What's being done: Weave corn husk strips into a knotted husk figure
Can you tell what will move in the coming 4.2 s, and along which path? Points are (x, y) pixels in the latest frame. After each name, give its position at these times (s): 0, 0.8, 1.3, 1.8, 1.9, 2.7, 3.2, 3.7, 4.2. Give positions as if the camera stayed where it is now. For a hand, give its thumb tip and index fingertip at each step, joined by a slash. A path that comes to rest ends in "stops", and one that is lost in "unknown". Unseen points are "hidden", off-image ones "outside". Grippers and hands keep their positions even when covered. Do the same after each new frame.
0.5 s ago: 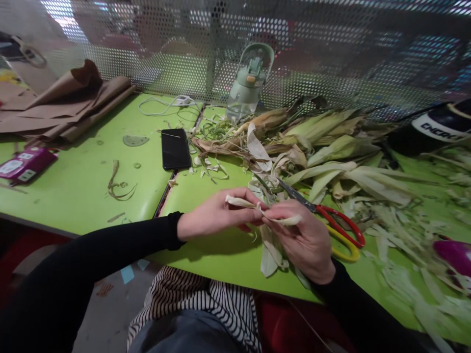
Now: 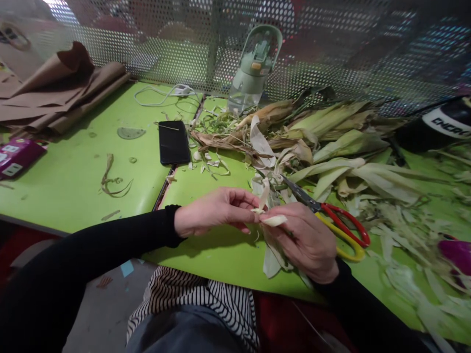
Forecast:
knotted corn husk strips: (261, 213) (266, 208) (271, 214) (263, 218) (261, 218) (262, 225) (264, 224) stops
left hand: (272, 221)/(259, 210) (273, 208)/(267, 206) (279, 214)/(269, 210) (271, 226)/(264, 223) (273, 225)/(265, 224) (267, 223)/(266, 219) (269, 226)/(267, 218) (268, 223)/(263, 215) (276, 221)/(263, 218)
right hand: (268, 220)/(262, 220) (267, 208)/(274, 197) (276, 205)/(276, 211) (266, 215)/(260, 210) (265, 215)/(257, 207) (264, 225)/(266, 229) (265, 215)/(268, 220) (269, 217)/(272, 217) (271, 220)/(272, 224)

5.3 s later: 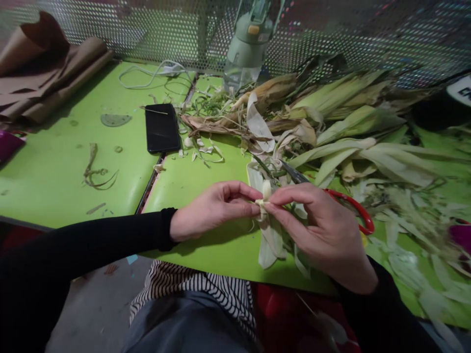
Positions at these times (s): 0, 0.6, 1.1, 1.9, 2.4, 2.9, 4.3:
knotted corn husk strips: (263, 204) (265, 193) (271, 195) (264, 202) (260, 196) (257, 198) (257, 206)
left hand: (265, 210)/(260, 199) (267, 189)/(249, 192) (274, 192)/(250, 194) (270, 195)/(258, 210) (258, 196)/(253, 206) (260, 195)/(247, 198) (273, 208)/(265, 217)
right hand: (269, 206)/(270, 204) (268, 197)/(270, 181) (284, 193)/(280, 192) (272, 202)/(271, 204) (276, 196)/(266, 192) (265, 200)/(264, 200) (261, 192)/(263, 196)

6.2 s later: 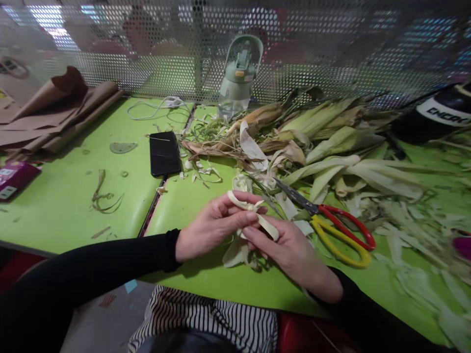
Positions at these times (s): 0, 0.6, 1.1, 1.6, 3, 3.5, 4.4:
knotted corn husk strips: (252, 209) (254, 214) (254, 225) (254, 222) (259, 241) (255, 232) (252, 209)
left hand: (261, 212)/(262, 202) (256, 214)/(266, 218) (264, 229)/(256, 238) (258, 219)/(263, 222) (269, 250)/(259, 261) (263, 219)/(262, 246) (259, 215)/(260, 207)
right hand: (242, 226)/(253, 245) (270, 208)/(262, 197) (260, 219)/(262, 223) (266, 214)/(272, 223) (255, 214)/(258, 223) (260, 219)/(264, 227) (249, 225)/(250, 238)

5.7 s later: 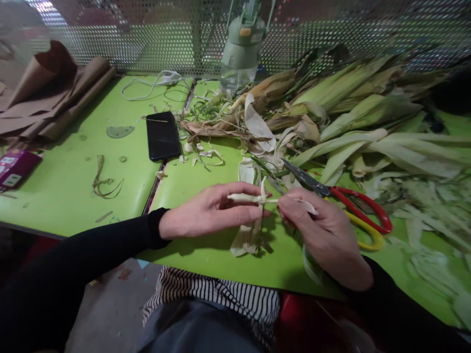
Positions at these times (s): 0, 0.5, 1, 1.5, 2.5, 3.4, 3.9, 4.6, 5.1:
knotted corn husk strips: (262, 200) (257, 197) (254, 217) (262, 218) (274, 215) (259, 211) (258, 205) (258, 218) (259, 204)
left hand: (263, 210)/(267, 202) (264, 200)/(256, 196) (257, 229)/(250, 225) (270, 225)/(259, 219) (264, 219)/(253, 235) (278, 210)/(265, 218) (264, 200)/(262, 204) (261, 224)/(256, 216) (264, 215)/(259, 199)
right hand: (276, 196)/(284, 221) (263, 205)/(265, 217) (258, 212)/(273, 234) (271, 200)/(268, 210) (259, 213)/(256, 213) (259, 206)/(260, 211) (270, 194)/(263, 205) (261, 221)/(281, 246) (254, 204)/(261, 211)

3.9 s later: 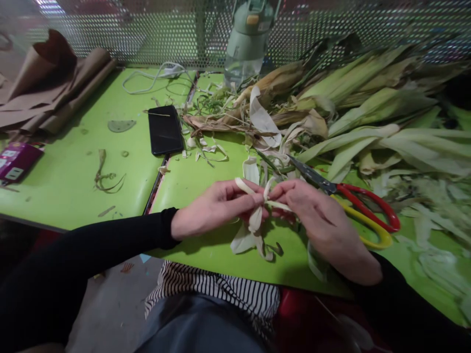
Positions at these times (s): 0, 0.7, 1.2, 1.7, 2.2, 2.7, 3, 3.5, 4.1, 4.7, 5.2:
knotted corn husk strips: (263, 201) (264, 215) (264, 201) (267, 198) (267, 209) (267, 220) (279, 232) (267, 210) (260, 180) (262, 193) (264, 192)
left hand: (271, 196)/(269, 201) (267, 220)/(262, 212) (270, 211)/(264, 195) (266, 204)/(257, 211) (264, 214)/(253, 226) (279, 227)/(274, 225) (296, 235)/(268, 236) (273, 207)/(267, 217) (268, 182)/(254, 188) (269, 195)/(261, 202) (268, 201)/(269, 192)
right hand: (277, 190)/(269, 201) (268, 218)/(287, 243) (260, 201)/(266, 207) (261, 202)/(261, 190) (267, 205)/(261, 202) (270, 222)/(259, 218) (280, 230)/(265, 224) (285, 193)/(266, 201) (273, 188)/(279, 158) (267, 193)/(258, 190) (268, 194)/(271, 192)

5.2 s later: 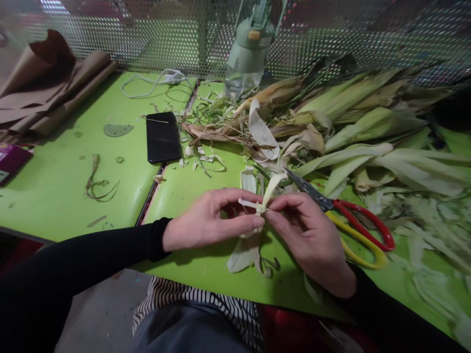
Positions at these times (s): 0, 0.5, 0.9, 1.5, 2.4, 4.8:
knotted corn husk strips: (261, 209) (258, 218) (260, 211) (254, 215) (257, 216) (250, 197)
left hand: (264, 220)/(266, 208) (259, 227)/(260, 221) (261, 218)/(264, 211) (258, 224)/(257, 218) (265, 226)/(257, 220) (254, 197)/(250, 193)
right hand: (265, 211)/(268, 208) (262, 224)/(262, 242) (267, 209)/(261, 201) (260, 215)/(260, 215) (259, 213)/(271, 235) unknown

